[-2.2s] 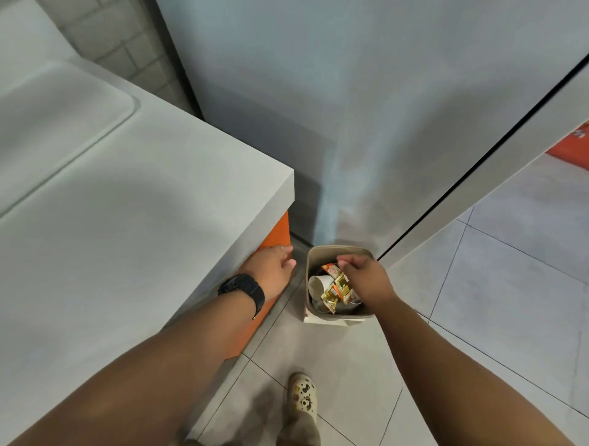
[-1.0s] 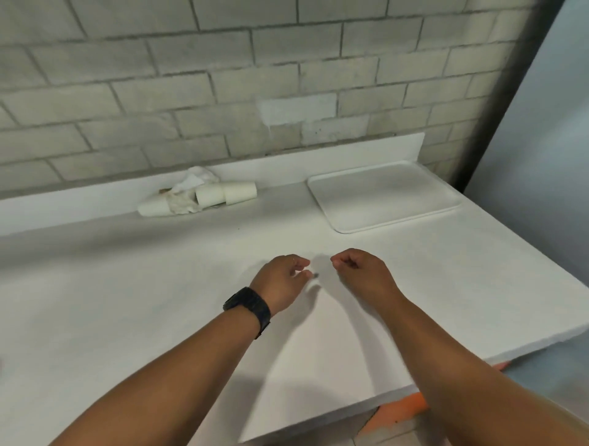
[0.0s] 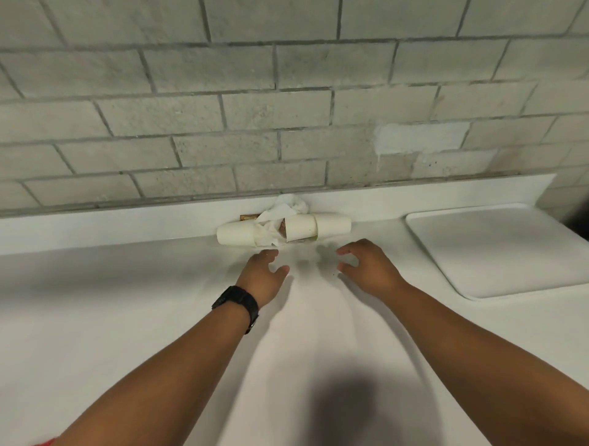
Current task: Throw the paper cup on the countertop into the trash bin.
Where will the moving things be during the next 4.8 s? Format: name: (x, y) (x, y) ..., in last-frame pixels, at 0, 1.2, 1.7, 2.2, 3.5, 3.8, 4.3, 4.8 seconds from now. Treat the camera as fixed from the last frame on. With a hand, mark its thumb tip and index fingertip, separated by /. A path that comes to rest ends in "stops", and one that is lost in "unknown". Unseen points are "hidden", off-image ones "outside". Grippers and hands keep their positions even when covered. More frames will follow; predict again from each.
white paper cup: (300, 227) (318, 276) (395, 306) outside outside stops
white paper cup: (332, 225) (352, 280) (457, 327) outside outside outside stops
left hand: (288, 265)/(278, 252) (307, 281)/(306, 287) (387, 318)/(379, 327) outside outside outside outside outside
right hand: (338, 267)/(338, 254) (347, 304)/(347, 261) (450, 364)/(467, 308) outside outside outside outside outside

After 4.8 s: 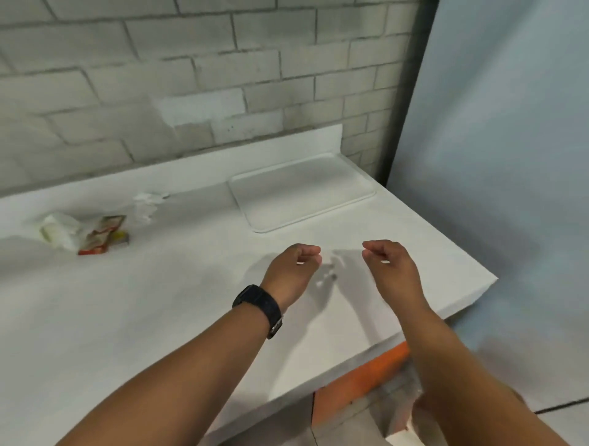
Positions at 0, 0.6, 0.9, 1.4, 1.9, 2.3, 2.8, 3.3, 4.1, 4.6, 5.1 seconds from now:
paper cup stuffed with tissue: (61, 231) (61, 231) (61, 231) (73, 230) (67, 248) (73, 266) (98, 251) (193, 257) (471, 339) (465, 385) (456, 405)
red-orange sachet wrapper: (101, 235) (101, 235) (101, 235) (95, 235) (99, 232) (118, 244) (149, 253) (245, 259) outside (543, 404) (547, 413)
left hand: (319, 256)/(322, 251) (104, 256)/(106, 250) (56, 244)/(51, 237) (62, 228)/(52, 212) (24, 240)/(44, 231) (28, 259)/(46, 241) (73, 261)/(81, 254) (179, 269)/(186, 267) (490, 347)/(475, 347) (481, 377)/(484, 369) (466, 416)/(455, 382)
right hand: (368, 251)/(364, 244) (168, 252)/(168, 247) (130, 249)/(131, 244) (80, 249)/(93, 222) (106, 244)/(98, 239) (136, 248)/(128, 246) (170, 262)/(168, 252) (265, 274)/(269, 266) outside (532, 426)/(536, 418) outside/(519, 445)

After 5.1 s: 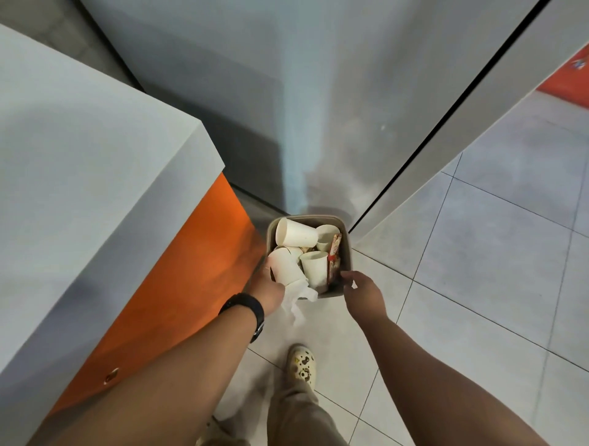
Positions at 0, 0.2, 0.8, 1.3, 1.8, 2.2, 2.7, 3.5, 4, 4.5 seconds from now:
crumpled white tissue: outside outside outside outside outside outside outside outside (155, 226) (319, 255)
left hand: (286, 286)/(274, 255) (272, 274)/(263, 249) (69, 256)/(81, 206) outside outside outside outside outside outside (163, 309)/(119, 244)
right hand: (351, 285)/(341, 273) (329, 268)/(322, 257) (139, 172)/(113, 157) outside outside outside outside outside (138, 262)/(134, 255) (324, 262)/(324, 254)

